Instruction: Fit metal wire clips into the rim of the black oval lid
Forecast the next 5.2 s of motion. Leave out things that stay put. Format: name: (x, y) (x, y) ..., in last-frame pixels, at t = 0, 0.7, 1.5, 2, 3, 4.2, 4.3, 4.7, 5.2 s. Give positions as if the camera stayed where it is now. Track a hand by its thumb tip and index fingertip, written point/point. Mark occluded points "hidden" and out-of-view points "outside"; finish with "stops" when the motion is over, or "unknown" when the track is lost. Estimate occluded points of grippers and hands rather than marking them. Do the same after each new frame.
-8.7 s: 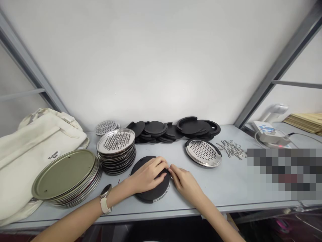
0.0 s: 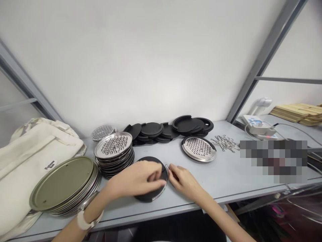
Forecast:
metal wire clip: (167, 168) (169, 169) (168, 167) (168, 166) (168, 166) (164, 159) stops
right hand: (170, 172)/(172, 177) (172, 168)/(173, 175) (172, 170)/(171, 175) (171, 169)/(171, 174) (170, 169)/(172, 175) (166, 160)/(172, 162) (165, 160)/(172, 162) (164, 158)/(172, 161) (167, 160)/(173, 161)

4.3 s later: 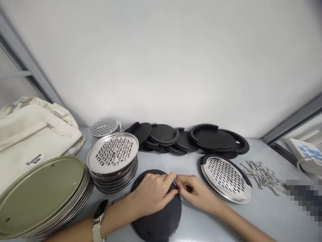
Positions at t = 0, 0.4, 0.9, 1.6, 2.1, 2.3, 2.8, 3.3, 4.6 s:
right hand: (177, 184)/(187, 191) (176, 183)/(187, 191) (179, 186)/(189, 191) (179, 185)/(189, 192) (177, 183)/(185, 193) (177, 185)/(188, 192) (177, 185)/(187, 191) (176, 185)/(180, 188) (175, 185)/(182, 192)

